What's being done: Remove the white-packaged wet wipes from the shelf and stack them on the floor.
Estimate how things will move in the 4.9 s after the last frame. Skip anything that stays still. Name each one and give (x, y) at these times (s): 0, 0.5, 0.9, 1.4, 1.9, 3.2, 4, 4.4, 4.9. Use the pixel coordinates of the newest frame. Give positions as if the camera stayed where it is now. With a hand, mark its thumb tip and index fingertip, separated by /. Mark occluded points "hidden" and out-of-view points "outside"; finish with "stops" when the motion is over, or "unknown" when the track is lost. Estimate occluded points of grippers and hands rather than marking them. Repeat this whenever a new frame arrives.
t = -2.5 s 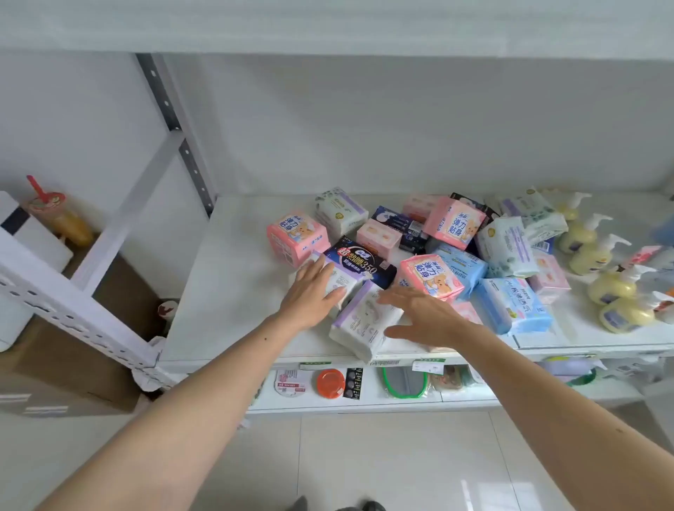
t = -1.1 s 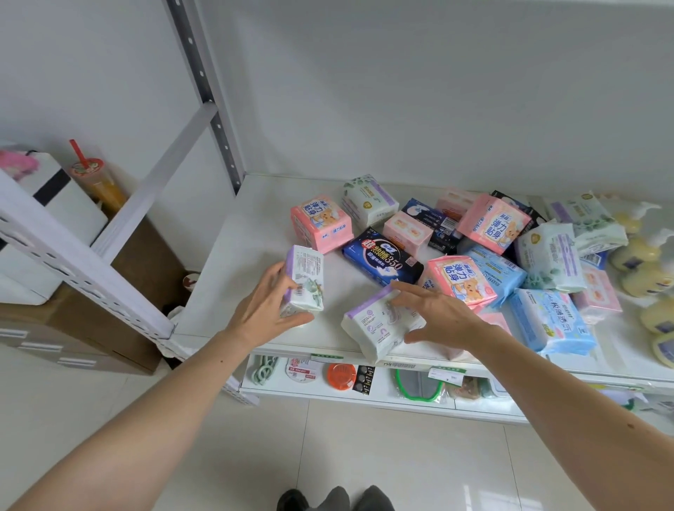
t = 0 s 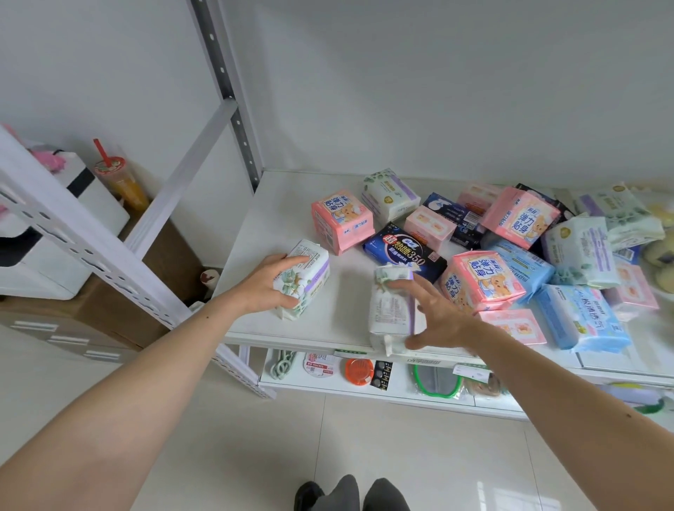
white wet wipes pack with purple stripe: (302, 278) (307, 276) (311, 283) (312, 282) (307, 281) (346, 340) (485, 473) (473, 464) (453, 448)
white wet wipes pack with purple stripe: (392, 306) (401, 313) (398, 308) (392, 289) (385, 309) (393, 395) outside (496, 507) (460, 478)
left hand: (296, 305)/(307, 259) (312, 298)/(314, 260) (306, 303)/(308, 256) (311, 300)/(307, 254) (310, 301)/(303, 253) (342, 359)/(339, 304) (485, 501)/(465, 438) (472, 481)/(463, 439) (449, 459)/(448, 431)
right hand: (407, 349)/(387, 288) (379, 322)/(405, 286) (406, 313)/(402, 275) (396, 292)/(414, 270) (376, 303)/(399, 255) (406, 412)/(411, 349) outside/(532, 485) outside/(506, 481) (464, 493)/(472, 465)

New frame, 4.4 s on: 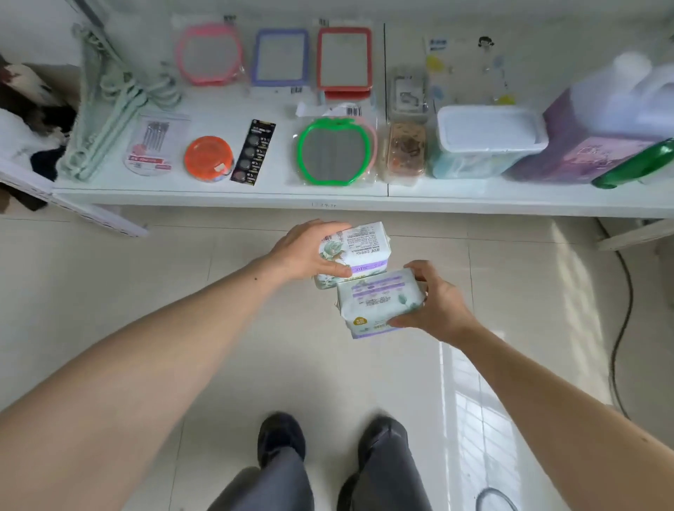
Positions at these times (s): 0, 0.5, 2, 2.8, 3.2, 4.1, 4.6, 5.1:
white wet wipes pack with purple stripe: (355, 253) (366, 264) stops
white wet wipes pack with purple stripe: (379, 302) (371, 295) (370, 289) stops
left hand: (351, 275)/(349, 226) (360, 279)/(363, 248) (349, 270)/(348, 249) unknown
right hand: (392, 325)/(405, 272) (376, 312)/(390, 283) (388, 295)/(408, 272) unknown

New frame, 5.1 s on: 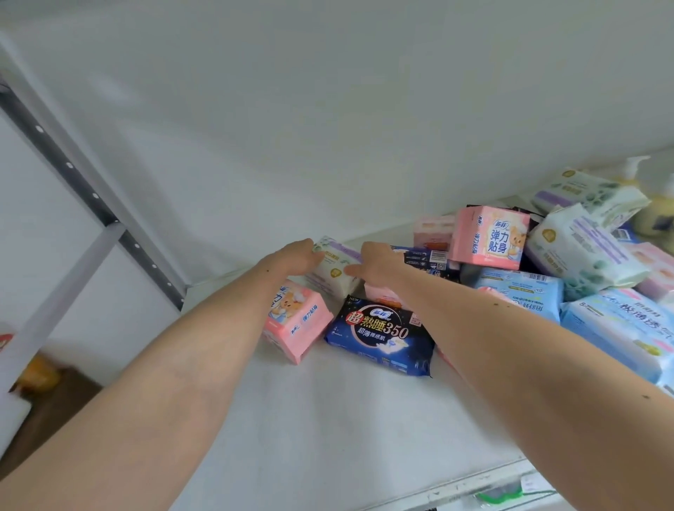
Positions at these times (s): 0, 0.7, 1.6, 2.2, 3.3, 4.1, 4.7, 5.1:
white wet wipes pack with purple stripe: (336, 267) (350, 216) (477, 227) (516, 239) (533, 269) outside outside outside
white wet wipes pack with purple stripe: (582, 251) (582, 251) (582, 251) (576, 237) (661, 221) outside outside outside
left hand: (321, 250)/(313, 254) (329, 220)/(321, 202) (490, 219)/(450, 227) (529, 232)/(476, 231) (549, 258)/(496, 244) outside/(590, 405) outside outside
right hand: (346, 267)/(362, 262) (364, 231)/(377, 236) (510, 255)/(524, 283) (558, 261)/(600, 205) (652, 257)/(659, 218) outside outside outside

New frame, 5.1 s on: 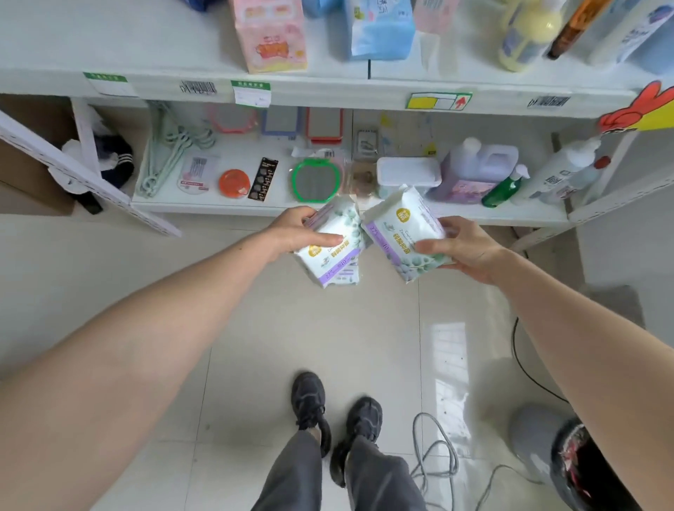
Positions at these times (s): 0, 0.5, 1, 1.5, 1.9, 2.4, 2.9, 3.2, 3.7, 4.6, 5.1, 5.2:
white wet wipes pack with purple stripe: (332, 240) (334, 292) (341, 295) stops
white wet wipes pack with purple stripe: (404, 233) (383, 297) (359, 317) (353, 318) (345, 319) stops
left hand: (341, 243)/(330, 227) (342, 300)/(332, 278) (342, 304)/(338, 282) (339, 303)/(334, 285) (336, 300)/(329, 287) (326, 293)/(317, 285) (331, 280)/(320, 272) (335, 242)/(329, 238) (358, 102)/(355, 106) outside outside outside
right hand: (413, 252)/(424, 230) (388, 311)/(391, 289) (366, 326)/(364, 307) (359, 327)/(367, 302) (350, 327)/(359, 309) (354, 325)/(365, 303) (375, 293)/(379, 288) (390, 260)/(394, 254) (423, 142)/(427, 147) outside outside outside

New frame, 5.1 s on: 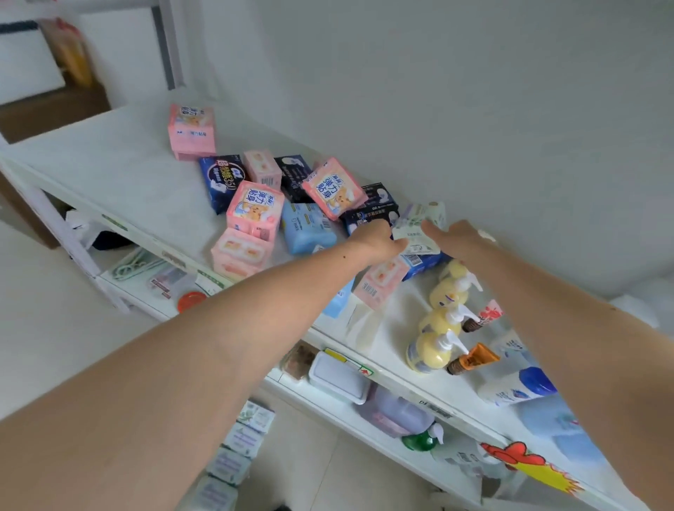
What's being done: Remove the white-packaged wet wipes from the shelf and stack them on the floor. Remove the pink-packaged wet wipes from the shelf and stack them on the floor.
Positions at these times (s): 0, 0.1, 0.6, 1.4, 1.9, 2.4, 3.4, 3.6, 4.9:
white wet wipes pack with purple stripe: (419, 229) (420, 229) (417, 228) (392, 242) (345, 358) (309, 437) outside outside outside
left hand: (403, 239)/(385, 247) (402, 239)/(385, 249) (388, 222)/(372, 235) (371, 225)/(351, 219) (339, 336)/(333, 325) (299, 421)/(294, 420) outside outside (182, 497)/(190, 477)
right hand: (421, 220)/(449, 236) (419, 215)/(449, 230) (417, 218)/(431, 226) (374, 269)/(388, 274) (337, 405)/(354, 389) (306, 462)/(325, 449) outside outside outside/(222, 496)

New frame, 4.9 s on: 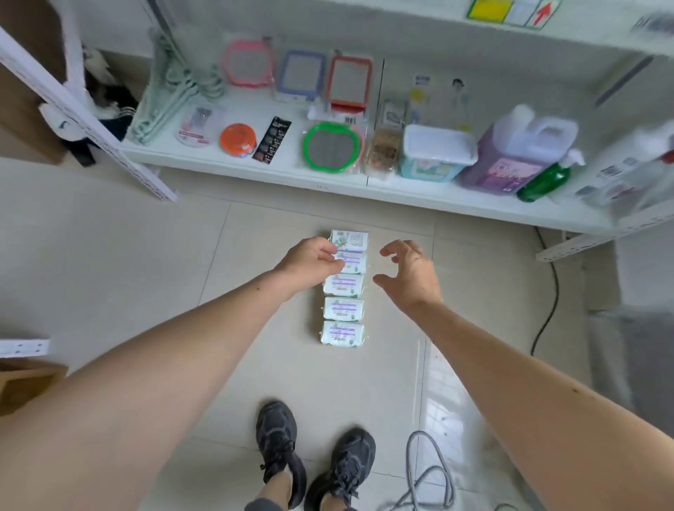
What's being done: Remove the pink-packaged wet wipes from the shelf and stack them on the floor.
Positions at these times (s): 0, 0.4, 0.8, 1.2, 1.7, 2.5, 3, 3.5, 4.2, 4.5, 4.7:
left hand: (343, 263)/(338, 252) (327, 150)/(321, 137) outside outside outside outside outside outside outside outside outside
right hand: (377, 276)/(381, 255) (380, 171)/(378, 146) outside outside outside outside outside outside outside outside outside

